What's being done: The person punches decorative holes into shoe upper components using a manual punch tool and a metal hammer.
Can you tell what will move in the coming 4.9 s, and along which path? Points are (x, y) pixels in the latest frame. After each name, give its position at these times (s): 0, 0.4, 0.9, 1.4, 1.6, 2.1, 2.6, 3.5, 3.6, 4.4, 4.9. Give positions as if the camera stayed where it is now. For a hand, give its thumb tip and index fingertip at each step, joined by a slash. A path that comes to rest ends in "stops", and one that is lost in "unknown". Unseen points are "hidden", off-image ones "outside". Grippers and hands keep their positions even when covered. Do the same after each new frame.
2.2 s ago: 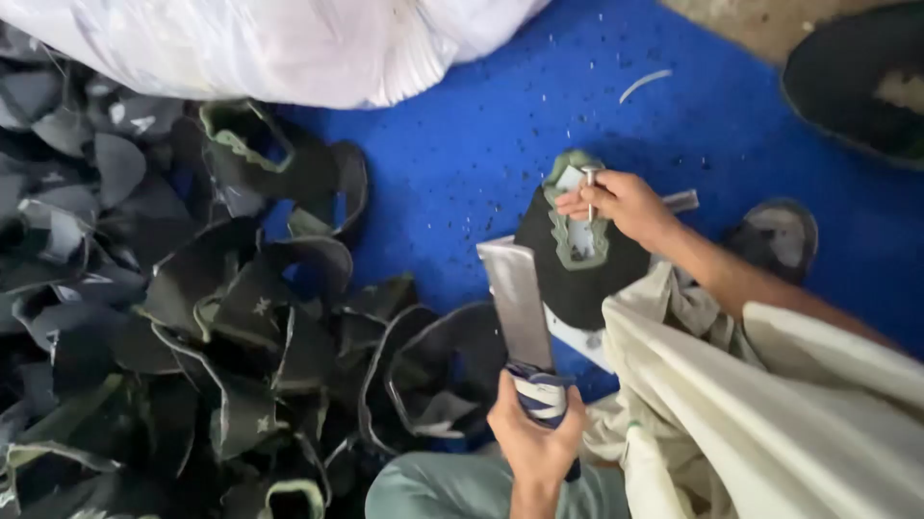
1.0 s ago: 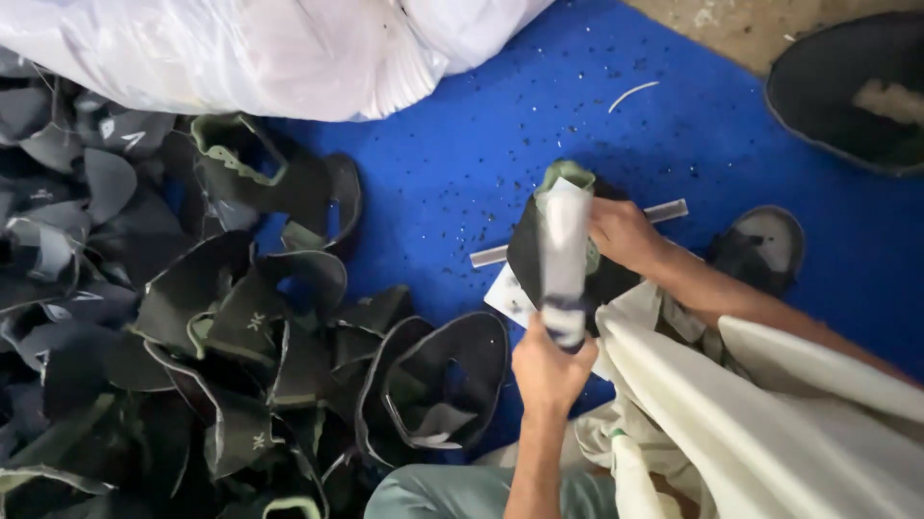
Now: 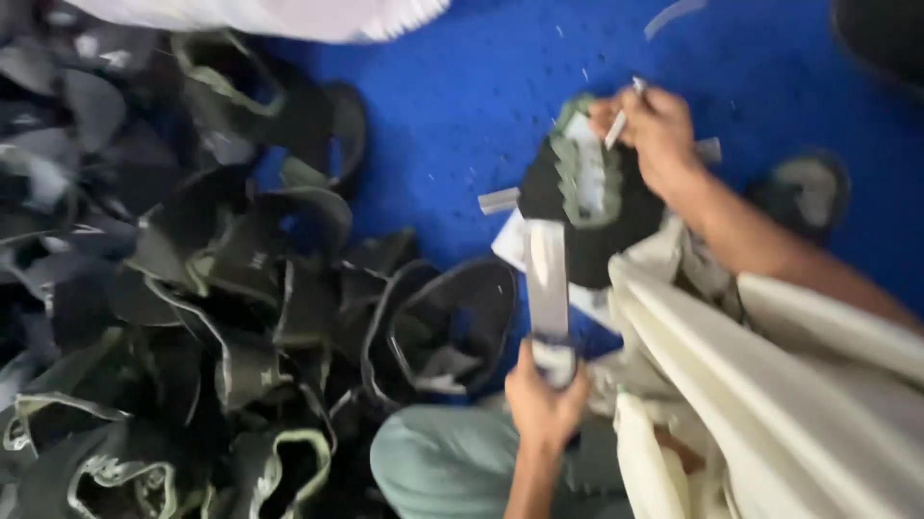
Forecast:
flat metal bar hammer with wrapped handle: (549, 314) (526, 353) (452, 506) (511, 337) (302, 456) (518, 316) (552, 273) (506, 323) (469, 326) (544, 398) (551, 381)
small steel hole punch: (624, 114) (584, 189) (565, 214) (581, 192) (566, 190) (579, 149) (576, 139) (570, 121) (560, 134) (665, 119) (687, 132)
black shoe upper with green trim: (592, 199) (592, 199) (592, 199) (592, 199) (592, 199) (592, 199) (592, 199) (592, 199) (592, 199) (592, 199) (616, 148)
left hand: (582, 360)/(554, 344) (574, 398)/(543, 392) (512, 490)/(443, 469) (564, 379)/(533, 375) (526, 409)/(447, 412) (560, 354)/(532, 352) (575, 324)/(546, 312) (557, 366)/(528, 358) (539, 371)/(505, 362) (560, 457)/(503, 419) (532, 175)/(504, 149)
right hand: (625, 120)/(616, 139) (579, 174)/(566, 181) (565, 226)/(556, 224) (571, 188)/(565, 193) (559, 191)/(551, 195) (569, 147)/(565, 161) (558, 187)/(547, 183) (565, 122)/(561, 128) (555, 131)/(552, 140) (681, 94)/(670, 100) (671, 146)/(664, 127)

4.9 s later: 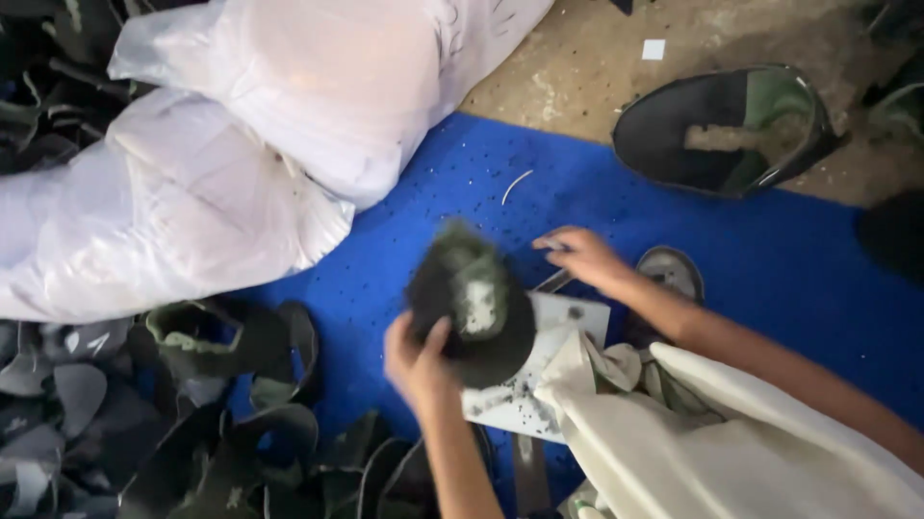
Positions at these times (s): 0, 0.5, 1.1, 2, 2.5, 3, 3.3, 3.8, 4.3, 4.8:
flat metal bar hammer with wrapped handle: (531, 483) (531, 483) (531, 483) (531, 483) (531, 483) (531, 483) (529, 499) (520, 518) outside (468, 451)
small steel hole punch: (556, 245) (668, 230) (605, 285) (542, 339) (548, 341) (555, 278) (507, 299) (490, 323) (519, 369) (502, 301)
black shoe upper with green trim: (725, 131) (656, 141) (435, 261) (493, 345) (465, 363) stops
left hand: (442, 326)/(412, 313) (478, 476)/(466, 433) (400, 304)/(395, 283) (520, 443)/(522, 413) unknown
right hand: (549, 259)/(538, 246) (663, 225)/(654, 231) (469, 251)/(446, 233) (550, 342)/(537, 333) (551, 339)/(528, 328) (550, 301)/(542, 300) (504, 308)/(499, 309) (495, 336)/(486, 334) (515, 357)/(493, 356) (506, 321)/(498, 324)

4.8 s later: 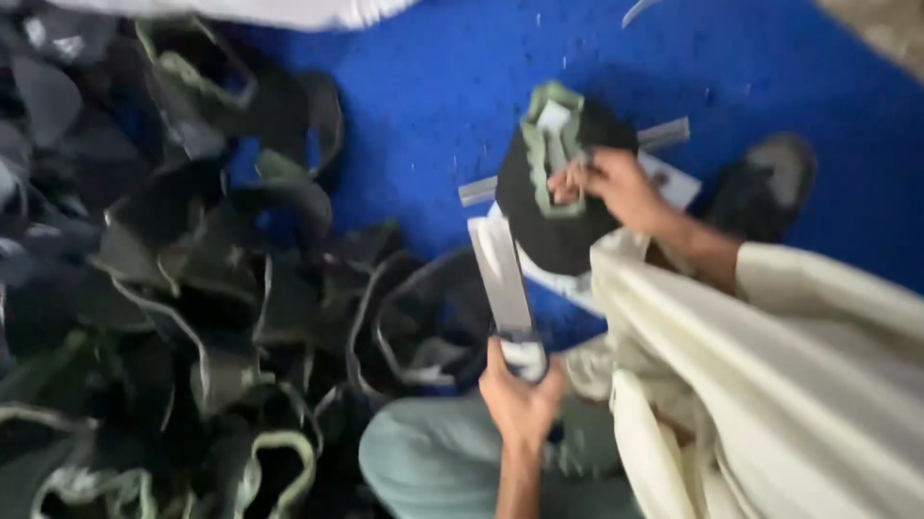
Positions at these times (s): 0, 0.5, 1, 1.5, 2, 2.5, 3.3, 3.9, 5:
flat metal bar hammer with wrapped handle: (508, 306) (536, 331) (544, 327) (464, 482) (516, 323) (563, 258) (543, 282) (430, 411) (471, 441)
small steel hole punch: (582, 173) (636, 125) (574, 188) (575, 197) (577, 159) (577, 157) (576, 153) (560, 157) (542, 221)
left hand: (558, 381)/(528, 359) (570, 379)/(537, 359) (576, 371)/(545, 359) (542, 422)/(465, 410) (567, 371)/(539, 363) (578, 323)/(542, 309) (578, 326)/(549, 315) (543, 303)/(504, 302) (537, 363)/(505, 357)
right hand: (578, 196)/(565, 197) (639, 109)/(624, 118) (572, 192)/(565, 191) (572, 208)/(557, 201) (573, 159)/(566, 165) (568, 200)/(553, 189) (561, 143)/(551, 146) (563, 158)/(550, 152) (547, 225)/(534, 218)

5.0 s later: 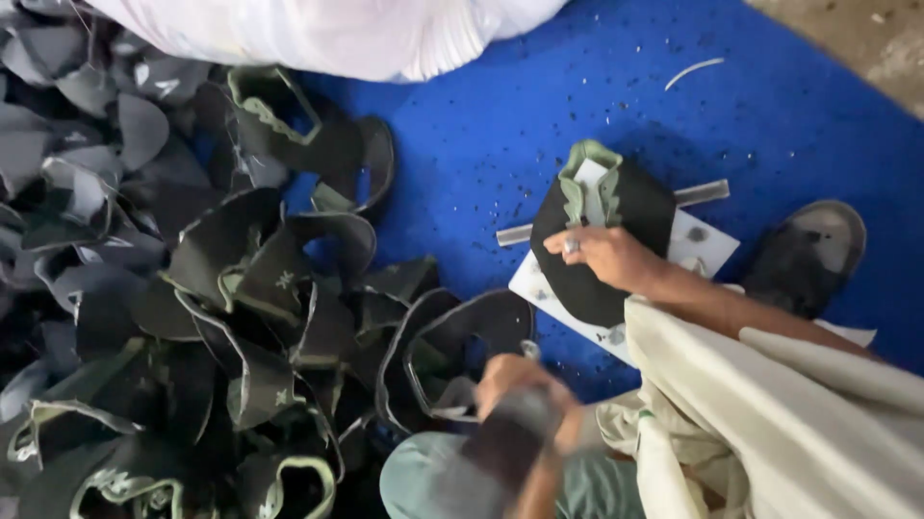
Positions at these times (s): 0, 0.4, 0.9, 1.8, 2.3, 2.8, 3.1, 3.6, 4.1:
flat metal bar hammer with wrapped handle: (491, 464) (490, 347) (538, 322) (408, 481) (498, 314) (527, 324) (574, 400) (584, 387) (584, 387)
small steel hole punch: (570, 248) (572, 207) (574, 211) (569, 182) (572, 162) (585, 176) (688, 154) (687, 156) (710, 211)
black shoe upper with green trim: (599, 235) (599, 235) (599, 235) (599, 235) (599, 235) (599, 235) (599, 235) (566, 135) (398, 408)
white square cutting board: (570, 307) (570, 307) (570, 307) (570, 307) (570, 307) (570, 307) (570, 307) (570, 307) (624, 264)
left hand: (559, 391)/(527, 382) (556, 402)/(518, 399) (568, 372)/(543, 358) (537, 380)/(488, 374) (558, 362)/(523, 358) (559, 368)/(531, 359) (590, 443)/(540, 414) (535, 182)/(488, 175) (560, 263)/(510, 227)
right hand: (575, 252)/(563, 244) (568, 207)/(563, 212) (569, 200)/(567, 210) (562, 193)/(559, 199) (568, 149)/(565, 157) (570, 170)/(565, 179) (695, 150)/(676, 152) (672, 179)/(651, 149) (683, 230)/(698, 209)

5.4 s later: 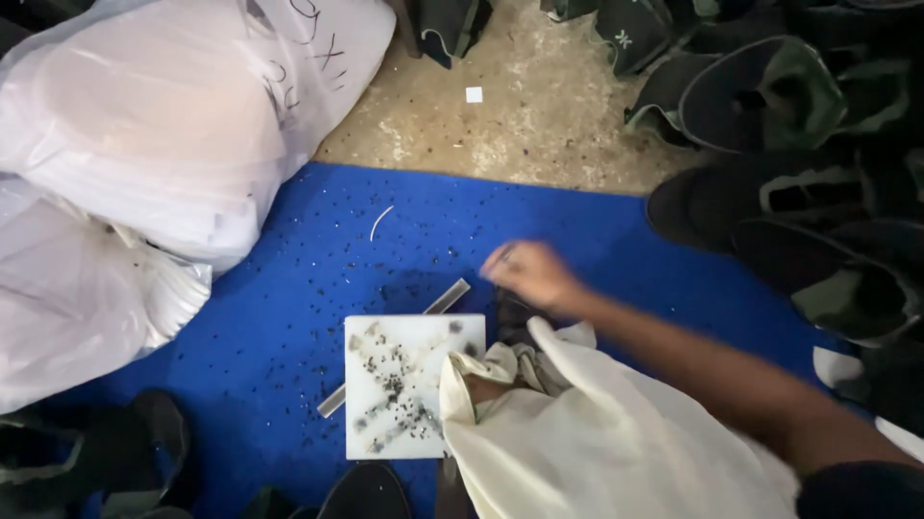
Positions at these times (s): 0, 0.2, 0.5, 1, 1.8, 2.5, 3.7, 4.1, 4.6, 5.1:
flat metal bar hammer with wrapped handle: (453, 493) (453, 493) (453, 493) (453, 493) (453, 493) (453, 493) outside (413, 437) outside (396, 467)
small steel hole punch: (504, 259) hidden hidden hidden (405, 325) hidden (394, 366) (394, 358) (395, 350) (400, 331)
black shoe upper with green trim: (761, 97) (761, 97) (758, 136) (595, 187) (347, 402) (385, 382) (378, 379) stops
right hand: (499, 269)/(497, 264) (623, 158)/(674, 96) (701, 200)/(688, 151) (621, 208)/(625, 172) (398, 355)/(379, 329) (471, 373)/(425, 366) (399, 377)/(388, 371) (413, 378)/(389, 378) (387, 348)/(387, 354) (391, 336)/(386, 346)

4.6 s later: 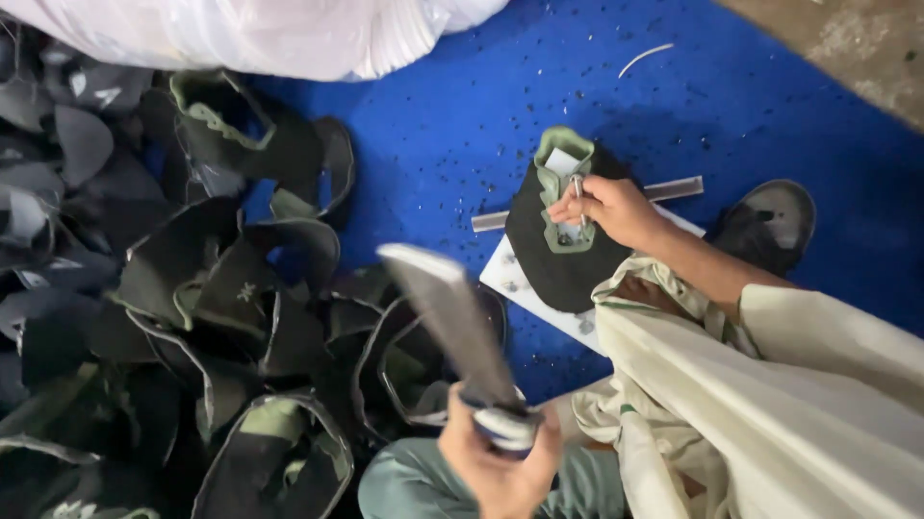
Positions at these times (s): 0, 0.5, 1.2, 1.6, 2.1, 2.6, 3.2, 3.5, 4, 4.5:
flat metal bar hammer with wrapped handle: (465, 353) (540, 306) (504, 283) (559, 245) (302, 451) (510, 320) (456, 498) (511, 317) (515, 298) (449, 461)
small steel hole punch: (579, 199) (596, 183) (590, 143) (583, 140) (574, 136) (623, 119) (537, 219) (552, 186) (534, 227) (536, 186)
left hand: (550, 405)/(512, 394) (574, 349)/(546, 346) (558, 336)/(526, 339) (574, 320)/(542, 309) (546, 399)/(481, 381) (548, 358)/(520, 356) (528, 415)/(483, 406) (552, 358)/(526, 355) (534, 348)/(503, 335) (533, 358)/(488, 352)
right hand: (572, 193)/(568, 199) (583, 182)/(572, 190) (580, 151)/(571, 159) (566, 186)/(556, 180) (571, 148)/(565, 150) (610, 111)/(597, 121) (537, 231)/(531, 228) (541, 197)/(535, 198) (540, 217)/(525, 212) (534, 193)/(530, 196)

